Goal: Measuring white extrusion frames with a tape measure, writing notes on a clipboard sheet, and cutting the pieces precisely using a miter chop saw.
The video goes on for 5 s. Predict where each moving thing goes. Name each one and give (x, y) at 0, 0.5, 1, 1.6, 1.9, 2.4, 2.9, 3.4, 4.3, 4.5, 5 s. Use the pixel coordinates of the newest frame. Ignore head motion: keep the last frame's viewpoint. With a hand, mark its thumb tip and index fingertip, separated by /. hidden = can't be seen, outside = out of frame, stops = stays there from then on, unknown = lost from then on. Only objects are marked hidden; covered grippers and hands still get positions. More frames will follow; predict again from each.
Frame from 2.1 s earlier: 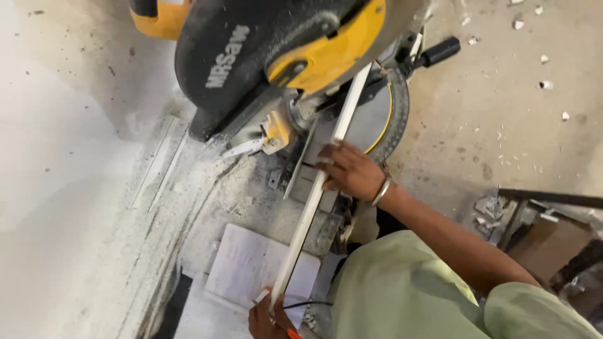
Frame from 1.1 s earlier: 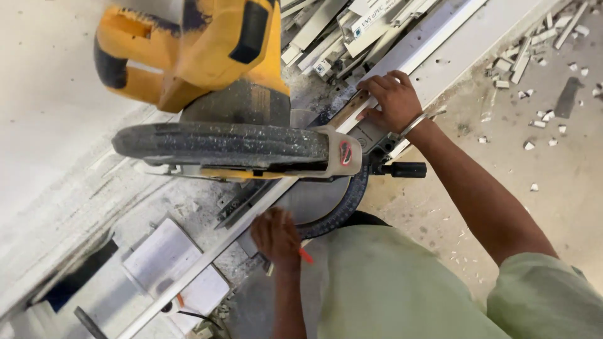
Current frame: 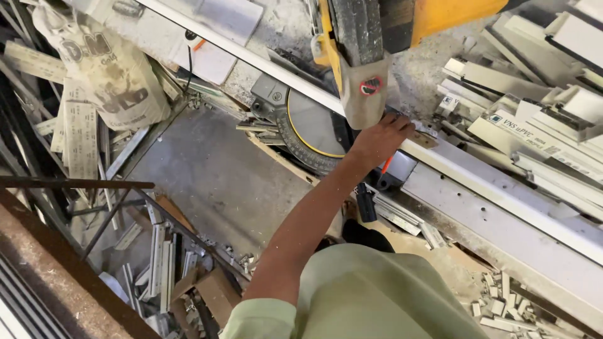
long white extrusion strip: (325, 99) (341, 95) (359, 80) (352, 83) (316, 87) (356, 111) (349, 110) (356, 108) hidden hidden hidden
yellow and black miter saw head: (377, 38) (440, 56) (483, 45) (441, 47) (414, 49) (372, 53) (329, 57) (345, 67) (338, 69) (341, 72) (354, 71)
orange pen: (386, 164) (411, 163) (438, 159) (405, 154) (387, 152) (377, 156) (373, 153) (385, 153) stops
left hand: (399, 140)/(409, 130) (392, 136)/(399, 125) (374, 135)/(379, 124) (386, 122)/(389, 108) (395, 125)/(395, 117) (390, 128)/(392, 117) (383, 123)/(383, 114) (409, 112)/(411, 96) (417, 113)/(404, 82) (419, 113)/(405, 80) (411, 111)/(407, 89)

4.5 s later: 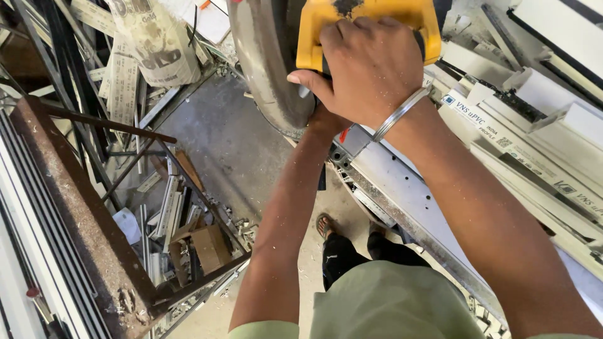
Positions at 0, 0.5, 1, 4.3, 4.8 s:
yellow and black miter saw head: (306, 47) (318, 50) (321, 56) hidden hidden
orange pen: (344, 136) (349, 134) (351, 132) outside outside
left hand: (375, 98)/(365, 62) (374, 96)/(376, 74) (375, 89)/(370, 59) outside outside
right hand: (293, 78)/(339, 51) (303, 80)/(350, 61) (309, 88)/(347, 62) unknown

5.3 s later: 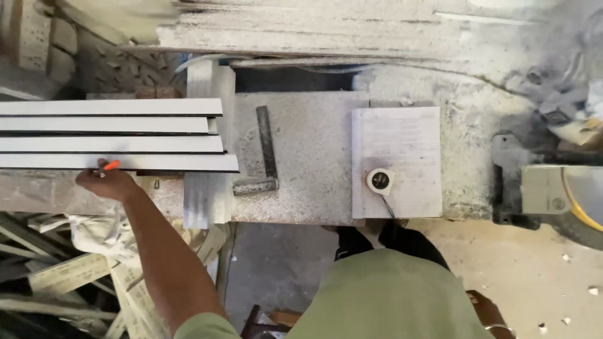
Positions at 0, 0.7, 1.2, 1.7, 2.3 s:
long white extrusion strip: (118, 162) (184, 140) hidden hidden hidden
orange pen: (109, 167) (244, 218) (465, 302) (525, 322) outside
left hand: (100, 158)/(92, 163) (168, 101)/(167, 96) (487, 259)/(465, 228) (509, 229)/(500, 210) outside
right hand: (464, 299)/(461, 290) (443, 316)/(436, 311) outside outside outside

